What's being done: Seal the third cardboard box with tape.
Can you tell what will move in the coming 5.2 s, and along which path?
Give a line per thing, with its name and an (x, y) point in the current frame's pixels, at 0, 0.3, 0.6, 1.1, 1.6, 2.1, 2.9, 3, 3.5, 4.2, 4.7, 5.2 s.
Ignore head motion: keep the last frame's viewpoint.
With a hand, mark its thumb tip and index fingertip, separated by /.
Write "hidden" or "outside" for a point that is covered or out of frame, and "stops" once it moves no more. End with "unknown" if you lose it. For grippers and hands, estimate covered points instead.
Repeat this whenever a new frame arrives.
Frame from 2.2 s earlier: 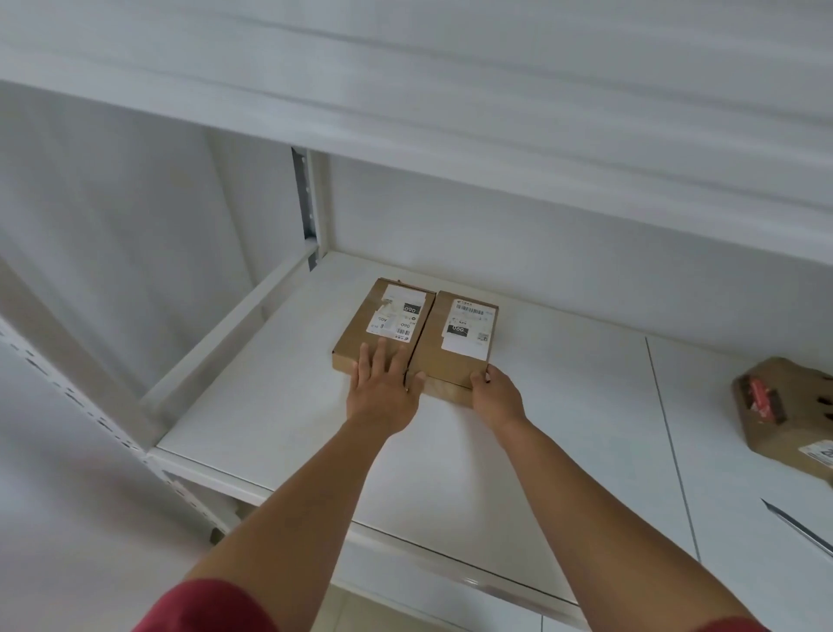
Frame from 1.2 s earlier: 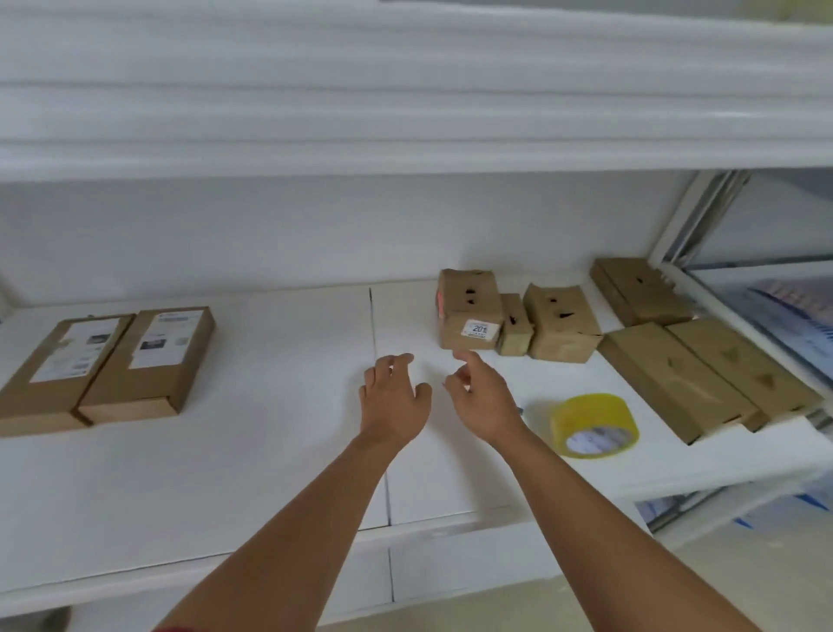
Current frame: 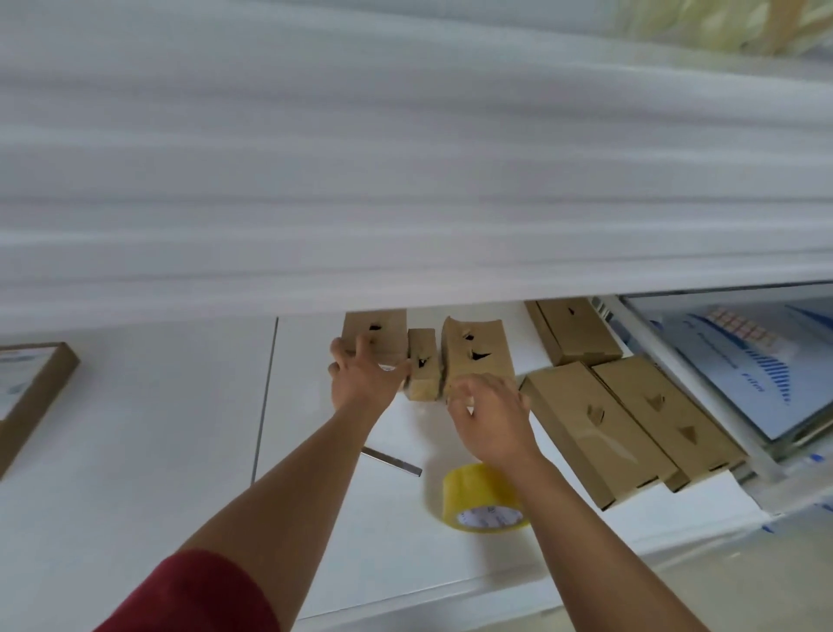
dented cardboard box with red sticker: (376, 341) (360, 329) (320, 392) (255, 486) (268, 503) (275, 510) (277, 518) (280, 516) (283, 496) stops
yellow tape roll: (485, 498) (485, 498) (485, 498) (485, 498) (485, 498) (485, 498) (485, 498) (485, 498) (484, 500) (507, 455) (521, 482) (535, 516)
left hand: (411, 362)/(367, 336) (390, 365)/(345, 334) (350, 427)/(297, 395) (297, 527)/(248, 495) (199, 541)/(218, 495) (252, 509)/(252, 481) (244, 485)/(250, 454) (243, 479)/(250, 450) (327, 461)/(342, 426) (434, 446)/(446, 463) (416, 473)/(406, 482) (374, 486)/(381, 494)
right hand: (462, 396)/(457, 403) (424, 398)/(420, 400) (398, 436)/(392, 428) (380, 530)/(386, 516) (313, 508)/(336, 449) (315, 525)/(320, 477) (279, 526)/(291, 473) (297, 511)/(314, 454) (475, 456)/(499, 483) (514, 401)/(531, 419) (512, 423)/(536, 449) (504, 461)/(509, 466)

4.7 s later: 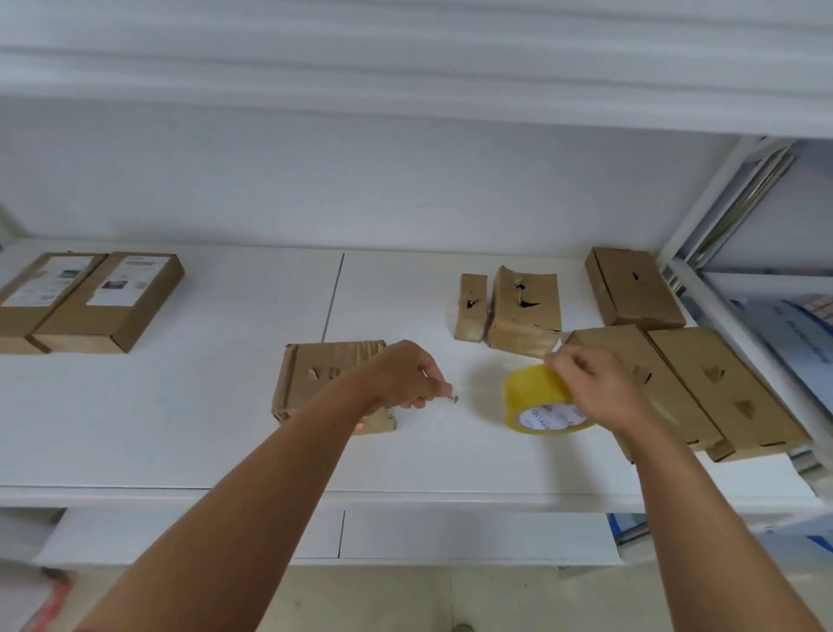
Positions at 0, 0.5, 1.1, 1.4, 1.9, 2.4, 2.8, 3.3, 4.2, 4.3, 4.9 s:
yellow tape roll: (547, 400) (557, 439) (570, 435) stops
slim metal utility knife: (449, 396) (449, 396) (413, 355) (492, 337) (522, 342) (516, 350) (514, 361) (520, 353) (499, 359) (495, 364) (568, 390)
left hand: (451, 389)/(442, 394) (413, 392)/(419, 399) (380, 402)/(396, 397) (390, 392)/(408, 391) (401, 381)/(414, 384) (395, 381)/(404, 383) (400, 379)/(405, 382) (398, 381)/(406, 386) (342, 350)/(356, 354) (347, 349)/(360, 354) (378, 335)/(390, 339)
right hand: (548, 356)/(569, 384) (537, 398)/(542, 405) (426, 361)/(433, 366) (482, 328)/(464, 332) (500, 338)/(491, 350) (486, 360)/(486, 362) (487, 366)/(491, 374) (492, 354)/(491, 368) (468, 360)/(468, 374) (470, 359)/(466, 370) (532, 423)/(561, 407)

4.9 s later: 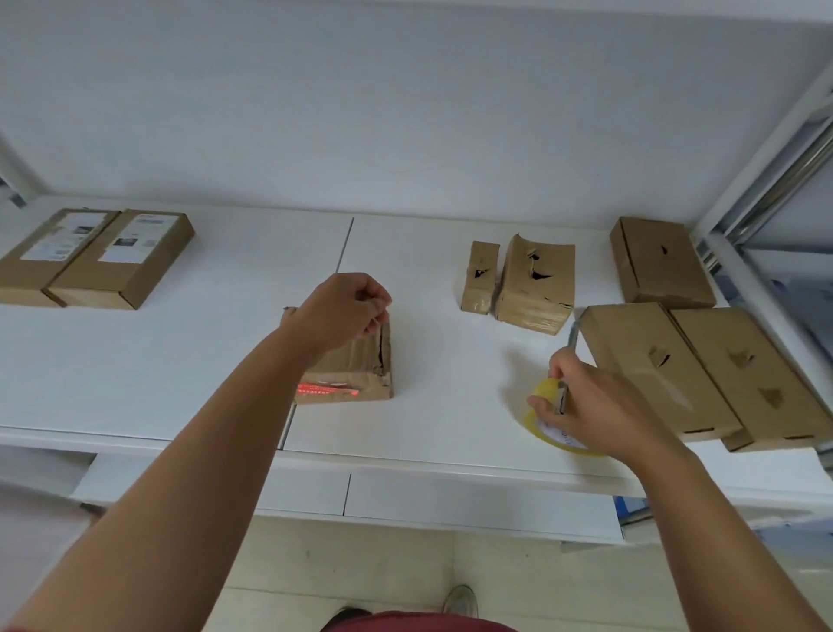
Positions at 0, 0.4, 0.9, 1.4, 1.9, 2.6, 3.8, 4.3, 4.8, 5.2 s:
yellow tape roll: (565, 416) (582, 422) (557, 366) (519, 354) (520, 363) (571, 391) stops
slim metal utility knife: (568, 366) (551, 367) (624, 319) (583, 312) (559, 316) (528, 361) hidden (279, 379) stops
strip of clear tape: hidden hidden hidden hidden hidden hidden hidden (308, 301) (277, 298) (306, 321)
left hand: (374, 301)/(385, 305) (376, 306)/(388, 311) (421, 318)/(426, 343) (456, 354)/(467, 378) (436, 349)/(442, 363) (439, 424)/(445, 427) (313, 329)/(334, 311) (270, 275)/(267, 270) (260, 287)/(260, 285) (261, 287)/(272, 250)
right hand: (531, 399)/(564, 385) (539, 402)/(553, 377) (575, 337)/(606, 335) (542, 328)/(572, 326) (522, 342)/(552, 329) (531, 387)/(525, 365) (372, 372)/(370, 374) (348, 307)/(355, 278) (294, 300)/(300, 311) (328, 303)/(317, 294)

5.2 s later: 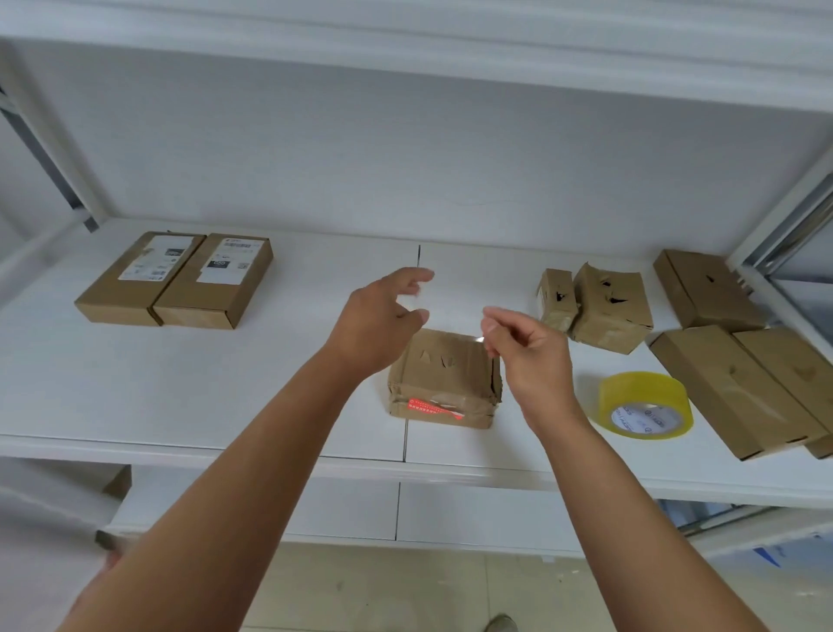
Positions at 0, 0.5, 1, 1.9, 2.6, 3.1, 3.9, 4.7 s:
strip of clear tape: (466, 336) (476, 329) (485, 321) (445, 339) (440, 357) hidden hidden hidden
left hand: (423, 306)/(433, 273) (422, 353)/(416, 326) (408, 297)/(417, 319) (409, 339)/(412, 344) (399, 346)/(400, 341) (399, 346)/(397, 329) (437, 385)/(419, 351) (446, 375)/(432, 335)
right hand: (484, 320)/(482, 312) (519, 317)/(521, 315) (493, 333)/(496, 332) (480, 340)/(483, 350) (472, 354)/(475, 365) (470, 352)/(475, 341) (436, 406)/(451, 347) (523, 369)/(535, 330)

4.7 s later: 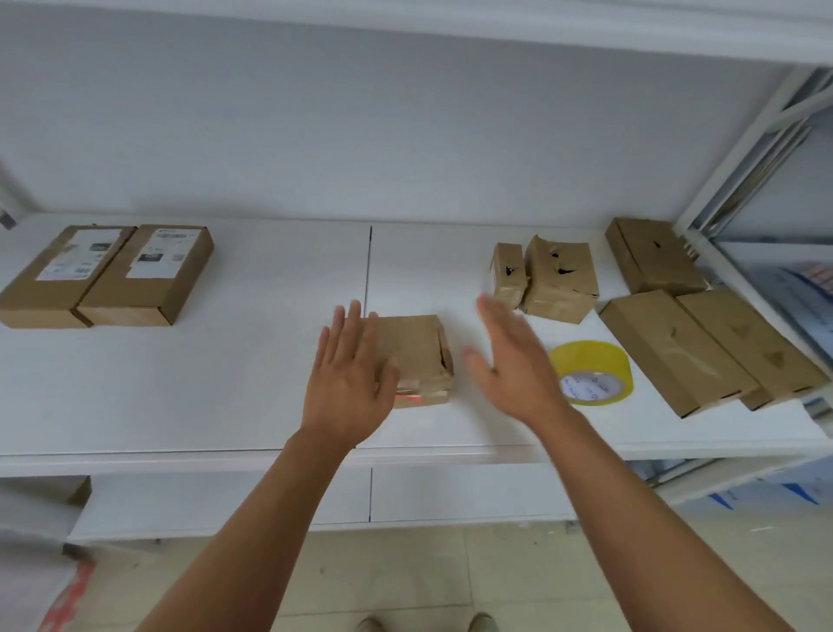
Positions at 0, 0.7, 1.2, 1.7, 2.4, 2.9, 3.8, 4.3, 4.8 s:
yellow tape roll: (590, 373) (596, 374) (603, 368) (693, 321) (584, 363) (509, 459) (408, 575) (420, 570) (424, 577)
left hand: (386, 358)/(372, 318) (537, 373)/(539, 377) (543, 383)/(541, 390) (563, 364)/(576, 355) (412, 333)/(427, 340) (323, 275)/(336, 282) (377, 298)/(374, 300) (388, 291)/(385, 299) (386, 299)/(382, 298)
right hand: (464, 346)/(478, 305) (597, 345)/(623, 367) (609, 341)/(634, 363) (709, 282)/(704, 305) (587, 325)/(595, 347) (463, 406)/(481, 392) (374, 481)/(382, 416) (385, 480)/(392, 418) (384, 482)/(387, 419)

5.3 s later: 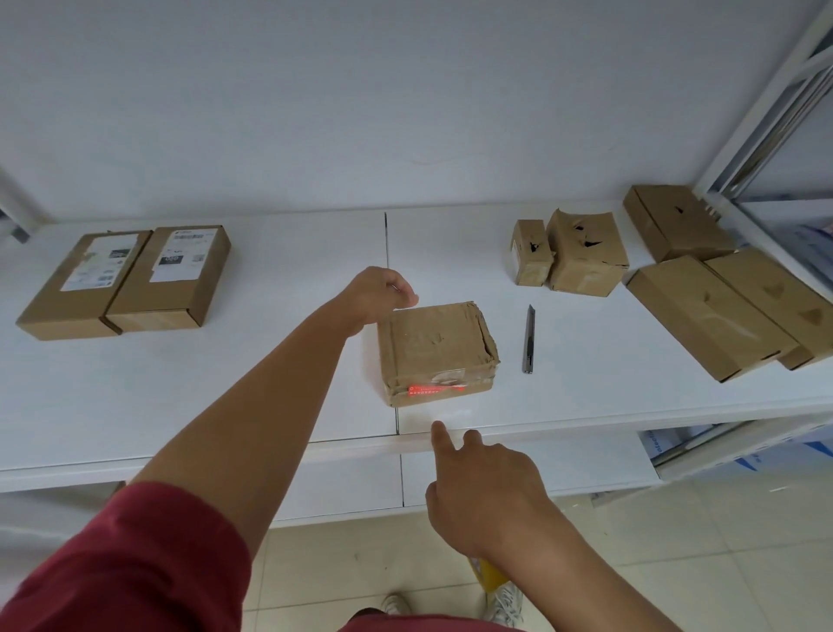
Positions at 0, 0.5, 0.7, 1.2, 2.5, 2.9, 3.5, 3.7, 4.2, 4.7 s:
dented cardboard box with red sticker: (436, 353) (436, 353) (436, 353) (437, 356) (438, 266) (438, 262) (400, 212) (417, 211) (409, 231) (421, 262)
yellow tape roll: (487, 563) (476, 548) (476, 546) (471, 518) (472, 354) (450, 333) (453, 344) (448, 343) (446, 342) (455, 350)
left hand: (416, 302)/(415, 299) (410, 296)/(411, 304) (407, 293)/(408, 299) (417, 405)/(425, 322) (404, 254)/(405, 261) (415, 249)/(419, 248) (369, 195)/(381, 188) (381, 197)/(398, 187) (369, 208)/(396, 207) (386, 238)/(412, 242)
right hand: (438, 475)/(432, 408) (434, 467)/(432, 407) (434, 465)/(431, 406) (429, 447)/(431, 401) (464, 331)/(463, 263) (441, 334)/(453, 249) (439, 330)/(449, 339) (428, 339)/(424, 356) (444, 340)/(424, 336) (459, 318)/(430, 317)

